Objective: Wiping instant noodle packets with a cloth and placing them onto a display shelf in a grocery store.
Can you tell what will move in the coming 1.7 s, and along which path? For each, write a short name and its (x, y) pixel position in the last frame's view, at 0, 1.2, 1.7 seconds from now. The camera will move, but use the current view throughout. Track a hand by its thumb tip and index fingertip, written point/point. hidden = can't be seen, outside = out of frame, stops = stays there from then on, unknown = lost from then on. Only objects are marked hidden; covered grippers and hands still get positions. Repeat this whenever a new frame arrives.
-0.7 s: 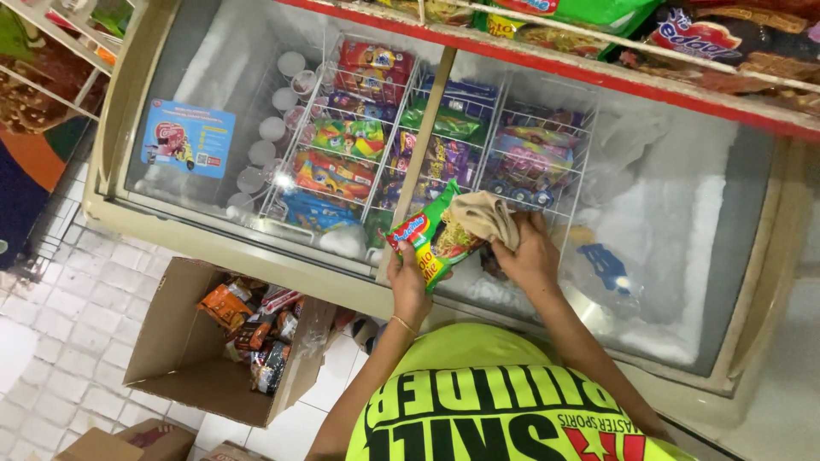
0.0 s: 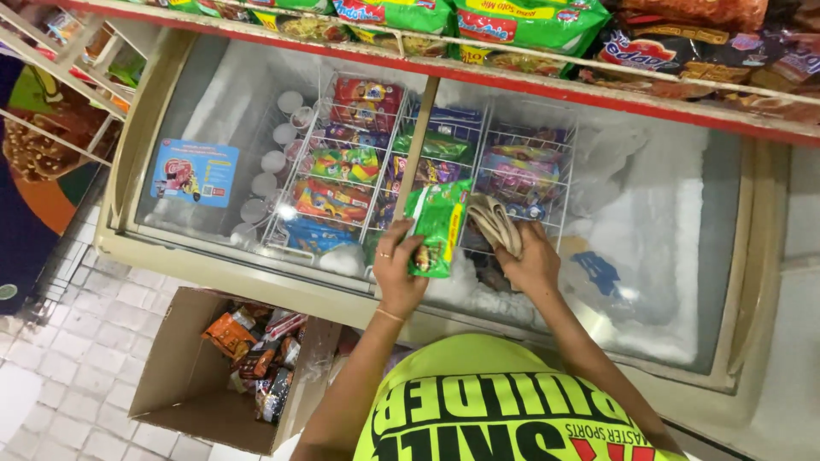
green instant noodle packet: (436, 227) (429, 254) (431, 249)
beige cloth: (495, 223) (406, 201) (416, 186)
left hand: (433, 246)/(424, 237) (427, 287)/(437, 278) (429, 284)/(433, 277)
right hand: (499, 252)/(510, 231) (417, 213)/(423, 193) (423, 207)/(430, 187)

